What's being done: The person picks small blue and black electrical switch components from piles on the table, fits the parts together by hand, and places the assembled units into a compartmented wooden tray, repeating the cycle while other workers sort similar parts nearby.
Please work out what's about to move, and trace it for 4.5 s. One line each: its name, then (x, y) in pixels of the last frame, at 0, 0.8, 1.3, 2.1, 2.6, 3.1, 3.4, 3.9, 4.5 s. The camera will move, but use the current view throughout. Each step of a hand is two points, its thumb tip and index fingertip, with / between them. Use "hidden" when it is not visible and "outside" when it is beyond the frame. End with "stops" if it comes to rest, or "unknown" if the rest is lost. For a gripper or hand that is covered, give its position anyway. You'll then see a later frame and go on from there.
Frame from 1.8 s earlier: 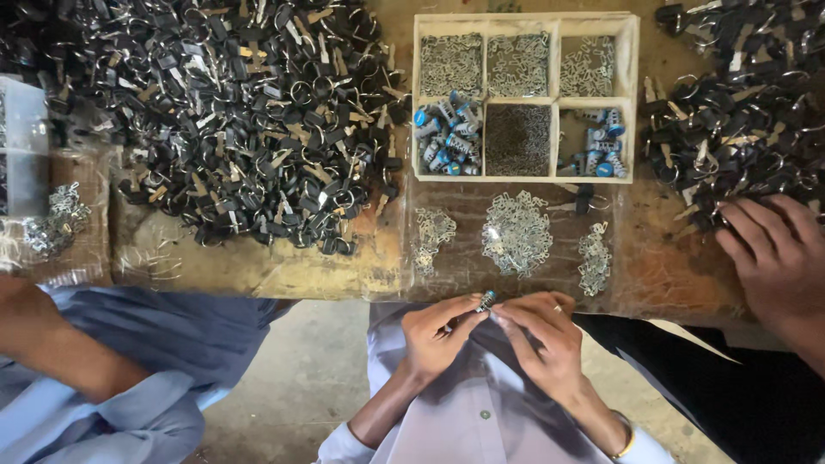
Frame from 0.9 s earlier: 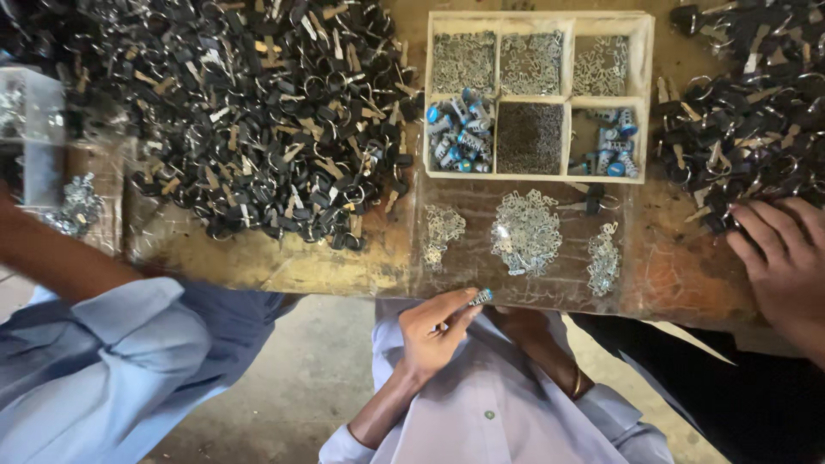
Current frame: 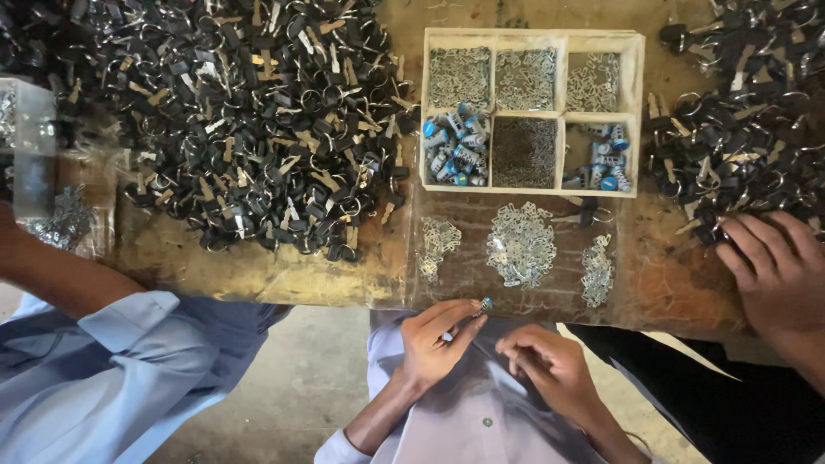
blue-capped lock cylinder: (483, 307) (482, 306) (483, 305) (488, 307) (480, 324) (490, 310) (478, 310) hidden hidden
black-headed keys on a ring: (586, 211) (586, 211) (586, 211) (586, 211) (586, 211) (537, 301) (515, 297) hidden hidden
left hand: (478, 320)/(475, 306) (478, 321)/(473, 307) (479, 320)/(475, 307) (477, 324)/(478, 311) (467, 325)/(479, 316) (469, 311)/(484, 302) (477, 312)/(484, 301) (475, 329)/(473, 314) (511, 229)/(514, 214)
right hand: (713, 243)/(708, 219) (686, 227)/(688, 214) (530, 279)/(533, 267) (495, 321)/(509, 305) (563, 260)/(570, 237) (710, 265)/(696, 222) (720, 263)/(705, 215) (702, 214)/(713, 181) (672, 212)/(700, 174)

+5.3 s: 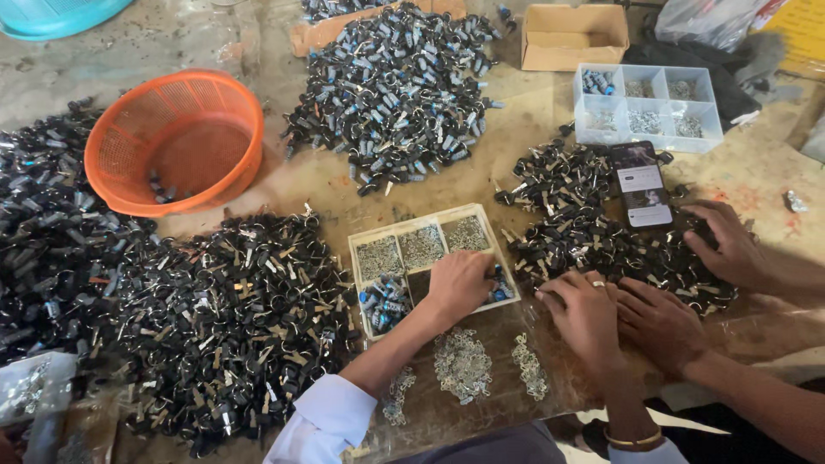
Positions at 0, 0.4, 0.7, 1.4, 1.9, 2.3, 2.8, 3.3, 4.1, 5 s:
blue-capped lock cylinder: hidden hidden (456, 264) (416, 289) (414, 284) (414, 284) (413, 287) (413, 286) (415, 281) (418, 289)
black-headed keys on a ring: hidden (570, 298) (506, 320) hidden hidden hidden hidden hidden hidden hidden
left hand: (495, 283)/(491, 274) (489, 275)/(488, 265) (464, 273)/(465, 263) (411, 302)/(410, 286) (412, 295)/(408, 280) (414, 295)/(409, 281) (416, 296)/(411, 282) (415, 296)/(410, 282) (411, 294)/(406, 280) (414, 299)/(410, 287)
right hand: (540, 294)/(546, 287) (573, 294)/(579, 289) (510, 332)/(516, 312) (451, 301)/(455, 293) (433, 277)/(437, 269) (428, 281)/(422, 277) (422, 284)/(420, 277) (425, 285)/(422, 275) (434, 272)/(429, 263) (431, 288)/(425, 280)

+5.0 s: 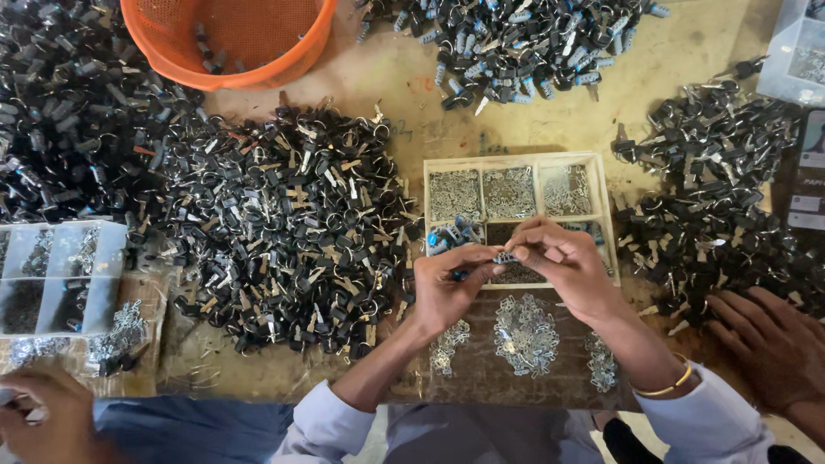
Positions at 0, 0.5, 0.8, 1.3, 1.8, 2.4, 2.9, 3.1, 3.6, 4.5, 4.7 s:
blue-capped lock cylinder: (504, 258) (502, 260) (501, 260) (502, 259) (504, 260) (511, 259) (510, 258) (510, 260) (507, 260) (502, 276) (492, 341)
left hand: (496, 267)/(495, 253) (499, 269)/(494, 256) (498, 270)/(494, 254) (496, 268)/(494, 254) (497, 270)/(495, 254) (497, 271)/(499, 256) (498, 269)/(500, 258) (498, 269)/(500, 258) (495, 270)/(496, 257) (485, 294)/(483, 281) (482, 354)/(477, 340)
right hand: (520, 259)/(515, 249) (515, 257)/(510, 248) (512, 258)/(507, 249) (516, 262)/(508, 251) (515, 255)/(510, 247) (521, 252)/(516, 245) (525, 251)/(522, 242) (525, 254)/(517, 251) (523, 258)/(514, 250) (582, 350)/(585, 334) (542, 412)/(559, 398)

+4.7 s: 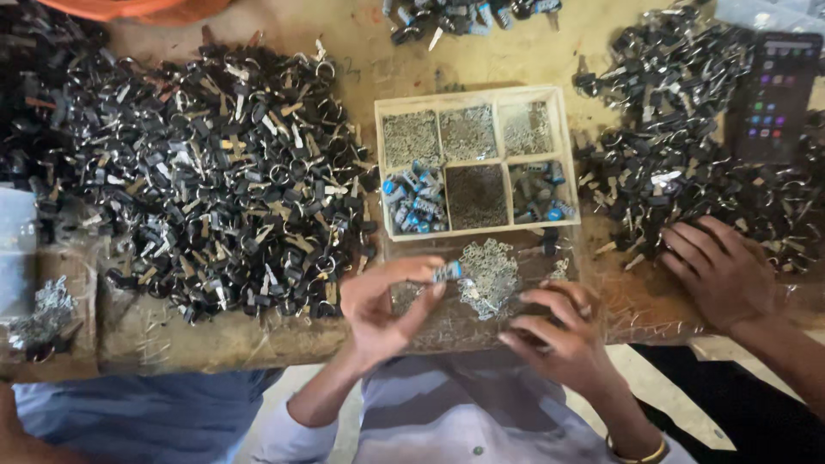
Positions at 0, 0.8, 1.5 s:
blue-capped lock cylinder: (447, 272) (464, 346) (470, 344)
left hand: (438, 286)/(432, 272) (458, 362)/(454, 347) (462, 361)/(460, 348)
right hand: (503, 343)/(518, 327) (503, 358)/(507, 352) (479, 353)/(483, 335)

